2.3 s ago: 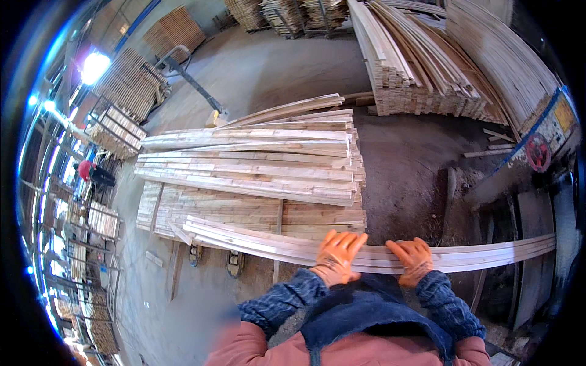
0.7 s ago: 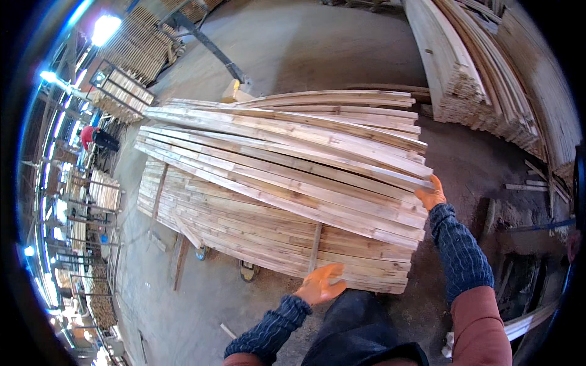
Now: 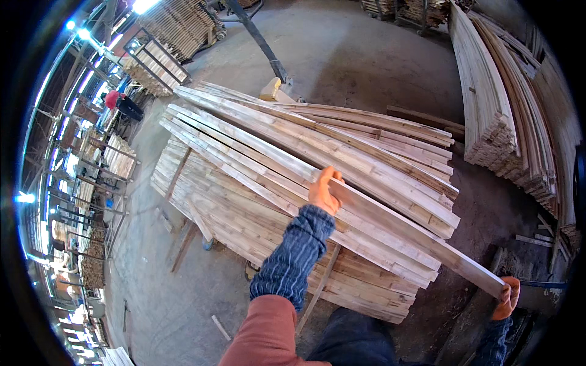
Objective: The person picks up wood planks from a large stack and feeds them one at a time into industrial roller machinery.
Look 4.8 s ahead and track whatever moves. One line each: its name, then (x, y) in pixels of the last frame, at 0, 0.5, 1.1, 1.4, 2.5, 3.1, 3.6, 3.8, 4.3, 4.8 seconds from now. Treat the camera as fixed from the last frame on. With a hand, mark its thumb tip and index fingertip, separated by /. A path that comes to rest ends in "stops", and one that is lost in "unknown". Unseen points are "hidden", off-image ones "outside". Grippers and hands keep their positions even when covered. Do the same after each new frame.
bundle of long pale wood planks: (316, 178) (311, 184) (353, 182) (359, 174) (297, 217) (330, 267) outside outside outside outside
left hand: (330, 168)/(332, 171) (327, 176)/(316, 180) (363, 185)/(363, 195) (368, 176)/(370, 194) (372, 293)/(379, 286) (319, 274)/(338, 243) (347, 317)/(364, 298) (385, 355)/(407, 338) outside/(414, 363) (371, 363)/(389, 339)
right hand: (506, 288)/(504, 283) (488, 288)/(483, 287) (446, 239)/(455, 231) (436, 231)/(458, 227) (352, 262)/(351, 246) (413, 365)/(425, 335) outside/(471, 364) outside outside outside/(466, 363)

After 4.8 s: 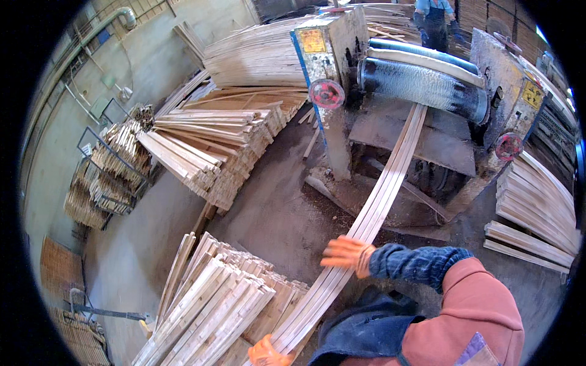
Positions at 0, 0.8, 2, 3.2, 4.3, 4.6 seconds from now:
bundle of long pale wood planks: (353, 247) (314, 307) (325, 212) hidden hidden hidden
bundle of long pale wood planks: (184, 322) (184, 322) (183, 323) (202, 362) (331, 242) (347, 238)
left hand: (293, 353)/(268, 337) outside/(246, 365) (258, 360)/(262, 356) (239, 351)/(229, 338) (285, 320)/(267, 301) (327, 304)/(304, 279)
right hand: (357, 268)/(324, 260) (361, 258)/(331, 244) (224, 257)/(230, 253) (269, 338)/(274, 325) (346, 253)/(308, 237) (351, 266)/(315, 259)

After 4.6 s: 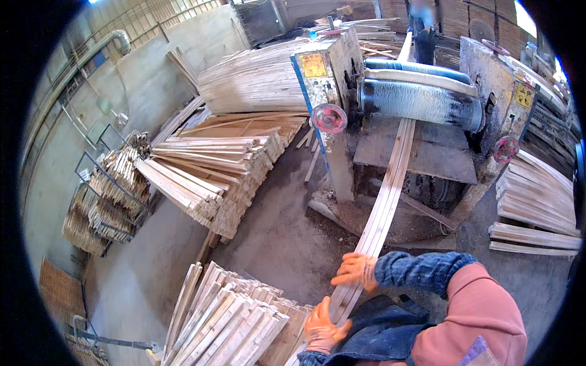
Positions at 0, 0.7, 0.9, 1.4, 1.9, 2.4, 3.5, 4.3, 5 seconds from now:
bundle of long pale wood planks: (363, 258) (333, 330) (331, 338) (337, 324) (355, 297) (375, 238) hidden hidden hidden
bundle of long pale wood planks: outside outside outside outside outside outside outside (315, 352) (369, 257)
left hand: (350, 324)/(325, 301) outside/(302, 355) (343, 350)/(313, 334) outside (338, 356)/(312, 336) outside (283, 360)/(285, 356) outside (338, 330)/(314, 312)
right hand: (369, 284)/(334, 281) (366, 292)/(333, 295) (359, 316)/(325, 325) (381, 251)/(348, 250) (319, 312)/(308, 304) (286, 312)/(295, 301) outside (354, 326)/(327, 318) (380, 270)/(345, 259)

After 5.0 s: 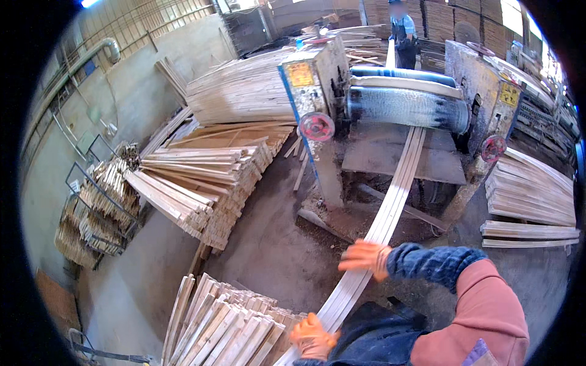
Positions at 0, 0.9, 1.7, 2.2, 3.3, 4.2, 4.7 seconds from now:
bundle of long pale wood planks: (364, 261) (386, 243) (380, 234) (379, 242) (351, 234) hidden hidden
left hand: (338, 335)/(312, 319) (305, 364)/(296, 360) (339, 327)/(333, 315) (323, 350)/(315, 337) (293, 365)/(288, 364) outside outside
right hand: (377, 274)/(341, 265) (382, 269)/(351, 265) (370, 255)/(347, 251) (357, 311)/(325, 317) (323, 295)/(309, 281) (289, 299)/(291, 302) (282, 289)/(293, 292)

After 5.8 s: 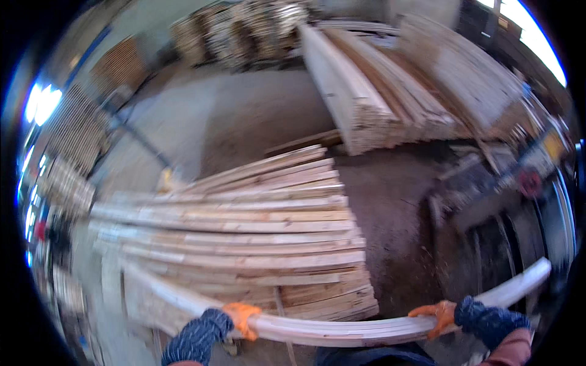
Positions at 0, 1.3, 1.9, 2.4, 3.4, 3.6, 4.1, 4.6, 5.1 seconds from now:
bundle of long pale wood planks: (334, 332) (505, 313) (509, 301) (496, 308) (498, 284) (498, 284) (498, 284) hidden hidden
bundle of long pale wood planks: (236, 258) (236, 258) (236, 258) (236, 258) (236, 258) (236, 258) (244, 267) (236, 275) (208, 286)
left hand: (253, 338)/(259, 314) (371, 356)/(378, 341) (409, 342)/(411, 326) outside/(330, 340) (333, 335)/(318, 321) (302, 303)/(299, 298) (249, 257)/(257, 258) (245, 268)/(259, 267) (294, 292)/(300, 284)
right hand: (428, 338)/(410, 315) (473, 315)/(472, 294) (426, 330)/(418, 319) (464, 311)/(465, 292) (399, 293)/(392, 278) (375, 268)/(372, 259) (363, 266)/(360, 247) (362, 261)/(364, 265) (255, 297)/(255, 282)

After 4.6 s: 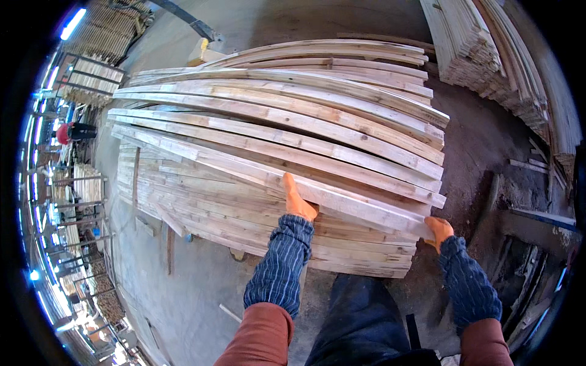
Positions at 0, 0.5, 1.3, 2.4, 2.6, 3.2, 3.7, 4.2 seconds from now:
bundle of long pale wood planks: (270, 178) (207, 201) (330, 310) (497, 357) (487, 363) (455, 345) (444, 351) (457, 346)
left hand: (285, 176)/(302, 176) (341, 233)/(351, 224) (259, 262)/(279, 224) (454, 342)/(475, 321) (451, 352)/(478, 333) (420, 333)/(435, 311) (360, 333)/(378, 313) (410, 345)/(431, 321)
right hand: (426, 219)/(424, 221) (290, 232)/(294, 202) (434, 350)/(440, 307) (465, 337)/(484, 317) (475, 340)/(490, 323) (487, 327)/(503, 311) (485, 330)/(496, 311) (461, 341)/(468, 324)

